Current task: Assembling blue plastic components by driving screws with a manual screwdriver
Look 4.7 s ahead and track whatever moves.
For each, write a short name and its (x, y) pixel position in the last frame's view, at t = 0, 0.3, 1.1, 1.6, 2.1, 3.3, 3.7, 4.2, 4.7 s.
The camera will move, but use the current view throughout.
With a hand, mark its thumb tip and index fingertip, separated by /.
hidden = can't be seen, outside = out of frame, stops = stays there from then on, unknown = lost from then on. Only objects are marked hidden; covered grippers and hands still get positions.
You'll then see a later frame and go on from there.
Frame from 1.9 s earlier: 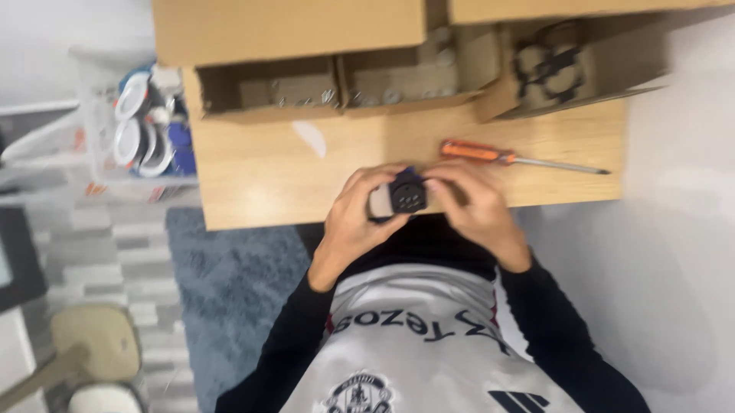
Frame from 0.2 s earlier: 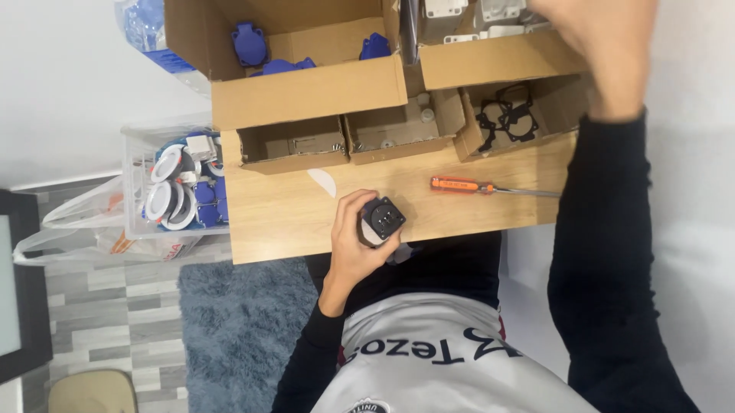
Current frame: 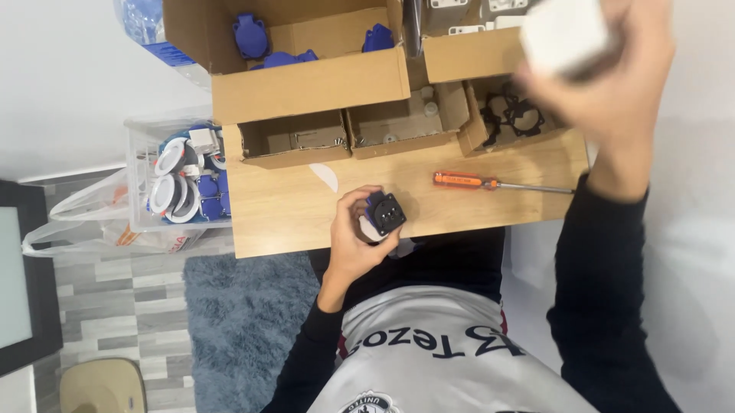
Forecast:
blue socket cover with black back: (385, 213) (367, 225) (395, 208) (412, 208) (413, 206) (405, 225) (391, 215) (382, 216) (370, 209)
white socket housing: (567, 37) (476, 185) (418, 206) (424, 207) (414, 205) (401, 203) (386, 192) (379, 192) (369, 183)
left hand: (400, 228)/(372, 194) (387, 244)/(357, 202) (411, 230)/(388, 182) (423, 222)/(415, 181) (426, 223)/(418, 179) (417, 236)/(395, 172) (404, 228)/(373, 172) (389, 223)/(374, 177) (374, 214)/(362, 169)
right hand: (513, 86)/(575, 49) (451, 226)/(479, 178) (395, 225)/(414, 190) (400, 228)/(418, 182) (404, 230)/(419, 183) (416, 246)/(422, 184) (417, 205)/(415, 171) (377, 121)/(422, 140) (377, 107)/(425, 144)

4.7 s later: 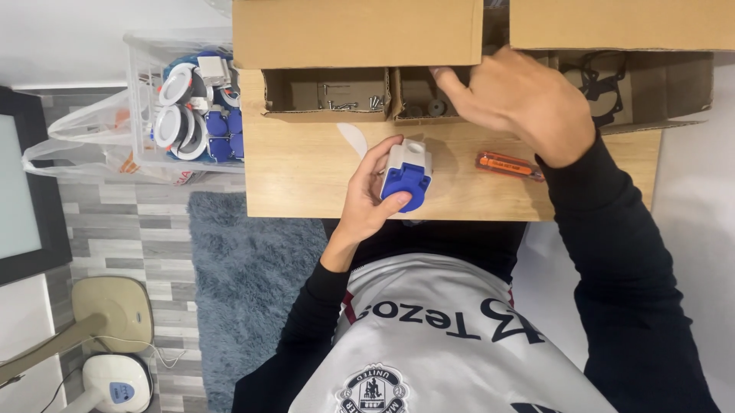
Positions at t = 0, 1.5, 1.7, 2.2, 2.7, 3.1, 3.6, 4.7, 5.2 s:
blue socket cover with black back: (404, 187) (410, 204) (414, 205) (416, 209) (424, 216) (432, 227) (429, 227) (451, 205) (445, 182)
white socket housing: (408, 157) (413, 175) (416, 177) (417, 182) (423, 188) (430, 198) (429, 196) (453, 180) (438, 180)
small white threaded plug: hidden (458, 180) (453, 182) (453, 186) (454, 190) (457, 197) (459, 197) hidden hidden
orange-handled screwdriver: (523, 169) (523, 169) (523, 169) (523, 169) (523, 169) (523, 169) (523, 169) (523, 169) (575, 143)
left hand: (410, 195)/(400, 138) (414, 214)/(408, 152) (419, 218)/(412, 153) (422, 227)/(414, 160) (434, 236)/(422, 163) (452, 243)/(430, 168) (442, 247)/(426, 175) (453, 216)/(464, 187) (449, 201)/(452, 164)
right hand: (436, 66)/(483, 119) (458, 187)/(459, 177) (455, 187)/(455, 178) (452, 189)/(452, 187) (452, 192)/(454, 185) (461, 186)/(453, 187) (463, 212)/(462, 193) (470, 211)/(470, 164) (498, 166)/(507, 143)

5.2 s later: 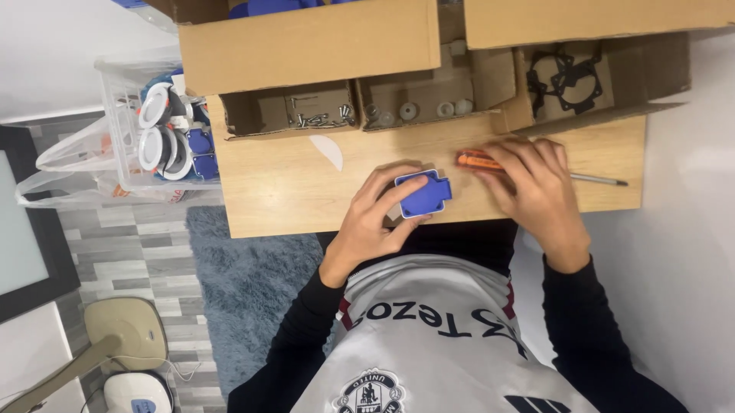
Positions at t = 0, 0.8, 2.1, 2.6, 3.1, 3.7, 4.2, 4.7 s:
white socket housing: (416, 193) (398, 189) (401, 196) (401, 196) (401, 196) (401, 196) (402, 206) (403, 217)
orange-handled screwdriver: (531, 170) (616, 228) (400, 114) (574, 183) (638, 190) (608, 189) (603, 188) (578, 208)
small metal screw: hidden hidden (277, 93) (375, 136) (430, 155) (411, 175) (431, 192) (448, 223)
left hand: (429, 212)/(426, 177) (411, 204)/(414, 173) (340, 297)/(375, 247) (399, 314)/(408, 277) (428, 223)/(409, 185) (420, 190)/(422, 178) (421, 198)/(432, 192) (417, 222)/(442, 198)
right hand: (479, 170)/(484, 146) (686, 250)/(672, 225) (429, 144)/(455, 119) (665, 242)/(687, 199) outside/(703, 201) outside/(701, 174) (694, 212)/(670, 162) (606, 218)/(605, 188)

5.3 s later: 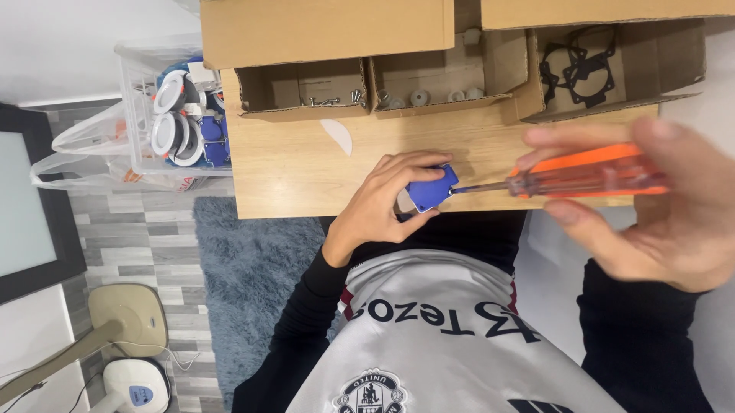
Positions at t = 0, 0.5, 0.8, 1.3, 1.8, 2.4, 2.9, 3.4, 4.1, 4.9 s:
orange-handled screwdriver: (540, 181) (533, 182) (526, 187) (529, 198) (523, 201) (517, 206) (517, 201) (525, 213) (516, 212) (520, 207)
right hand: (562, 216)/(557, 125) (497, 188)/(557, 123) (470, 209)/(562, 155) (557, 217)/(535, 179) (463, 220)/(543, 179) (525, 235)/(540, 179) (460, 231)/(535, 165) (561, 228)/(542, 196) (451, 232)/(531, 185) (470, 208)/(510, 180)

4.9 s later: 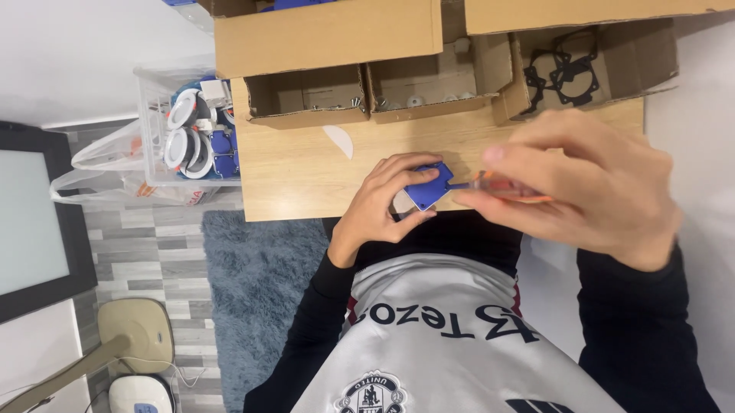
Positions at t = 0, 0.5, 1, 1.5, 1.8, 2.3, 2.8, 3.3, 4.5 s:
blue socket cover with black back: (428, 186) (430, 195) (428, 204) (430, 206) (432, 199) (428, 192) (433, 167) (434, 158) (428, 150)
white socket housing: (405, 200) (410, 210) (411, 219) (413, 221) (416, 215) (413, 210) (416, 170) hidden (414, 158)
orange-handled screwdriver: (503, 186) (497, 200) (480, 211) (493, 215) (495, 187) (534, 163) (507, 80) (424, 103) (443, 94)
left hand: (439, 210)/(440, 175) (439, 219)/(438, 182) (439, 228)/(439, 190) (442, 230)/(438, 191) (447, 228)/(435, 184) (448, 219)/(431, 177) (440, 199)/(426, 159) (423, 173)/(426, 148) (431, 188)/(416, 139)
right hand: (459, 191)/(492, 159) (500, 213)/(471, 154) (445, 202)/(455, 172) (477, 223)/(476, 175) (457, 179)/(495, 134) (522, 133)/(621, 96) (567, 83)/(665, 33) (471, 137)/(464, 88) (501, 108)/(528, 77)

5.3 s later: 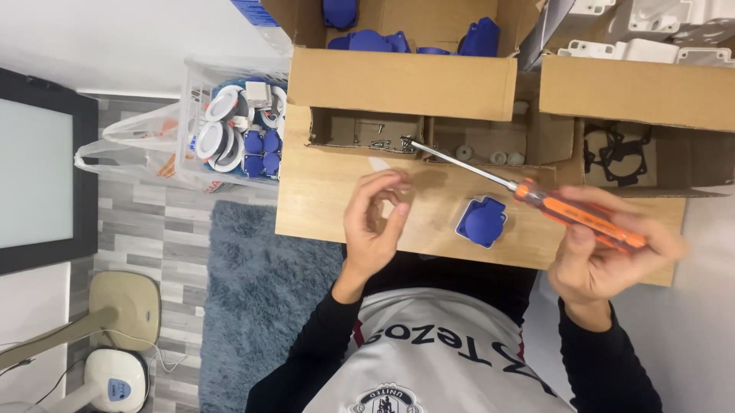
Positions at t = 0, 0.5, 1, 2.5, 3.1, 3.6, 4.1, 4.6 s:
blue socket cover with black back: (483, 221) (483, 221) (483, 221) (482, 234) stops
white socket housing: (469, 223) (469, 223) (469, 223) (461, 243) stops
orange-handled screwdriver: (529, 193) (528, 197) (553, 208) (649, 275) (632, 266) (605, 274) (603, 277) (595, 284)
small metal screw: (408, 141) (402, 143) (417, 152) (514, 256) (522, 250) (523, 250) (524, 249) (517, 248)
left hand: (406, 203)/(401, 177) (405, 147)/(396, 130) (408, 143)/(405, 137) (466, 251)/(508, 229) (493, 265)/(502, 216) stops
right hand: (582, 225)/(626, 223) (583, 227)/(625, 229) (621, 250)/(665, 242) (709, 288)/(707, 250) (648, 279)/outside (587, 285)/(668, 270) (579, 301)/(646, 275) (624, 315)/(605, 276)

